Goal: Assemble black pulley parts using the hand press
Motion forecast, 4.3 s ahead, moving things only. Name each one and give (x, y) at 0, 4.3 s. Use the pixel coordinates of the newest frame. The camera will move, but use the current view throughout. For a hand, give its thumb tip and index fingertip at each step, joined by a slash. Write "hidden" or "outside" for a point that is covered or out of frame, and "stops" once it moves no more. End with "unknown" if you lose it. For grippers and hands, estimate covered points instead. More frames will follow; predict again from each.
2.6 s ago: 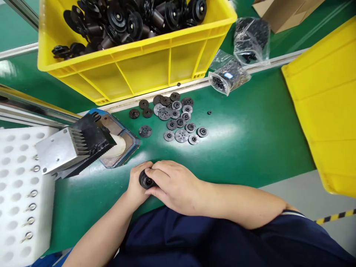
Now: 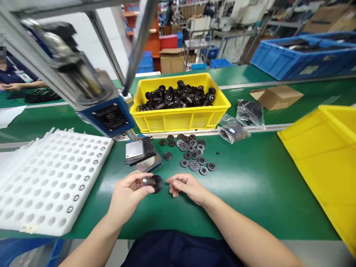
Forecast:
press lever with red knob: (139, 41) (162, 135)
right hand: (173, 183)/(168, 184) (207, 170)/(197, 156)

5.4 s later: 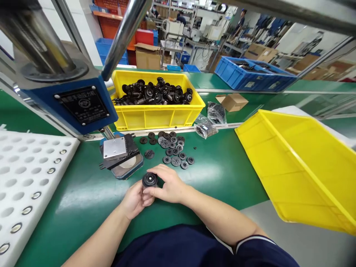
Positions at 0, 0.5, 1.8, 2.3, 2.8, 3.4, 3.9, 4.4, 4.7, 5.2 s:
cylindrical metal rotor: (27, 211) hidden hidden hidden (116, 207) (157, 176) (152, 177) (151, 175) (148, 175) (145, 173)
flat black disc: (149, 154) (149, 154) hidden hidden (161, 170) (157, 169) (150, 172) (150, 171) (147, 171) (143, 170)
small black pulley wheel: (169, 152) (169, 152) (169, 152) (169, 152) (169, 152) (169, 152) (169, 152) (164, 161) (161, 167) (157, 172)
left hand: (150, 178)/(148, 190) (159, 179)/(164, 183) unknown
right hand: (145, 193)/(147, 174) (163, 101)/(170, 90) (156, 163)/(156, 158) (157, 163)/(151, 154) (159, 171)/(156, 167) (161, 171)/(153, 166) (158, 185)/(149, 170) (171, 157)/(165, 154) (160, 168)/(156, 162) (154, 180)/(157, 168)

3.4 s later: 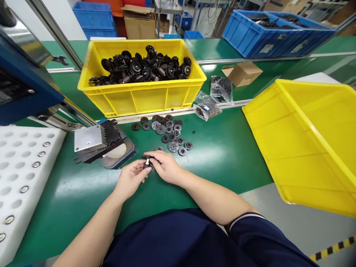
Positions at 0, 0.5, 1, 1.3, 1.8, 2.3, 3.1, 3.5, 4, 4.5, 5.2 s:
cylindrical metal rotor: (147, 165) (140, 166) (139, 165) (135, 165) (133, 163) (137, 166) (141, 170) (140, 171) (140, 170) (141, 171) (119, 175)
flat black disc: (148, 157) (140, 160) (141, 160) (138, 159) (133, 159) (138, 163) (142, 169) (141, 170) (141, 169) (141, 168) (130, 174)
small black pulley wheel: (165, 139) (165, 139) (158, 148) (153, 155) (151, 160) (155, 152) (144, 167) (143, 168) (142, 167) (144, 166) (135, 173)
left hand: (151, 169)/(150, 164) (147, 166)/(145, 167) (146, 165)/(144, 162) (143, 165)/(142, 162) (141, 164)/(140, 159) (143, 167)/(143, 162) (145, 170)/(149, 163) (144, 171)/(147, 163) (142, 171)/(146, 165) (144, 171)/(146, 166) (125, 177)/(123, 168)
right hand: (152, 159)/(143, 155) (149, 175)/(137, 160) (166, 142)/(159, 140) (152, 156)/(148, 150) (148, 168)/(150, 156) (151, 158)/(152, 147) (141, 176)/(142, 164) (139, 176)/(142, 163) (139, 175)/(141, 163) (139, 175)/(143, 161) (152, 150)/(155, 160)

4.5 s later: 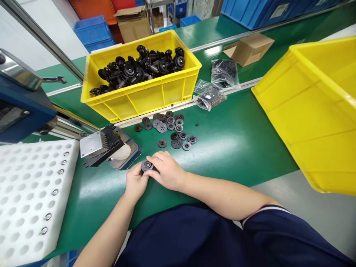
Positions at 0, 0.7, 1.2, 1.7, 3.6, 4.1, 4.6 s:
cylindrical metal rotor: (146, 169) (123, 173) (59, 140) (62, 140) (70, 137) (62, 138) (70, 141)
flat black disc: (147, 167) (132, 173) (71, 146) (72, 146) (75, 141) (67, 143) (75, 147)
small black pulley wheel: (148, 165) (133, 173) (66, 152) (64, 153) hidden hidden (63, 153)
left hand: (150, 169)/(151, 165) (127, 176)/(126, 168) (72, 139)/(72, 129) (75, 141)/(77, 131) (80, 136)/(80, 131) (72, 136)/(74, 133) (78, 139)/(80, 136)
right hand: (143, 173)/(146, 160) (154, 149)/(159, 158) (153, 151)/(152, 153) unknown

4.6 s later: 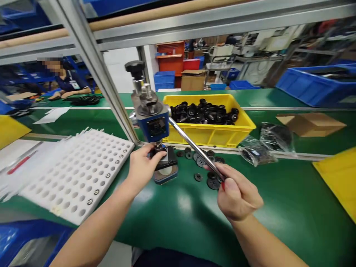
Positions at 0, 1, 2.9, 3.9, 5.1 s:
cylindrical metal rotor: (90, 202) (90, 202) hidden (185, 192) (183, 187)
flat black disc: (202, 161) (202, 161) (202, 161) (198, 158) (194, 180)
left hand: (164, 151)/(163, 148) (163, 155)/(159, 150) (89, 196)/(92, 197) (191, 200)/(189, 193) (187, 193)/(186, 186)

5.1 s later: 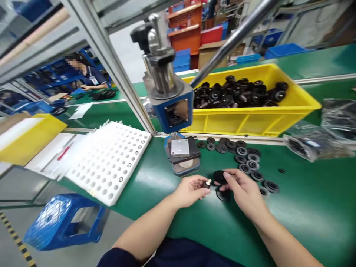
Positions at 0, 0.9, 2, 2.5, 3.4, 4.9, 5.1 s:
cylindrical metal rotor: (206, 184) (205, 188) (201, 187) (199, 186) (201, 189) stops
flat black disc: (220, 177) (214, 186) (204, 183) (202, 182) (203, 186) (201, 188) (202, 189)
small black pulley wheel: hidden hidden (235, 167) (223, 173) (217, 178) (204, 189) (205, 189)
left hand: (213, 192)/(210, 183) (213, 194)/(211, 187) (210, 192)/(205, 185) (208, 190)/(206, 186) (208, 192)/(208, 188) (205, 193)/(209, 192) (205, 192)/(208, 193)
right hand: (224, 174)/(220, 171) (214, 189)/(206, 178) (231, 173)/(229, 165) (221, 176)/(221, 167) (212, 182)/(217, 173) (207, 195)/(209, 193) (207, 196)/(210, 194)

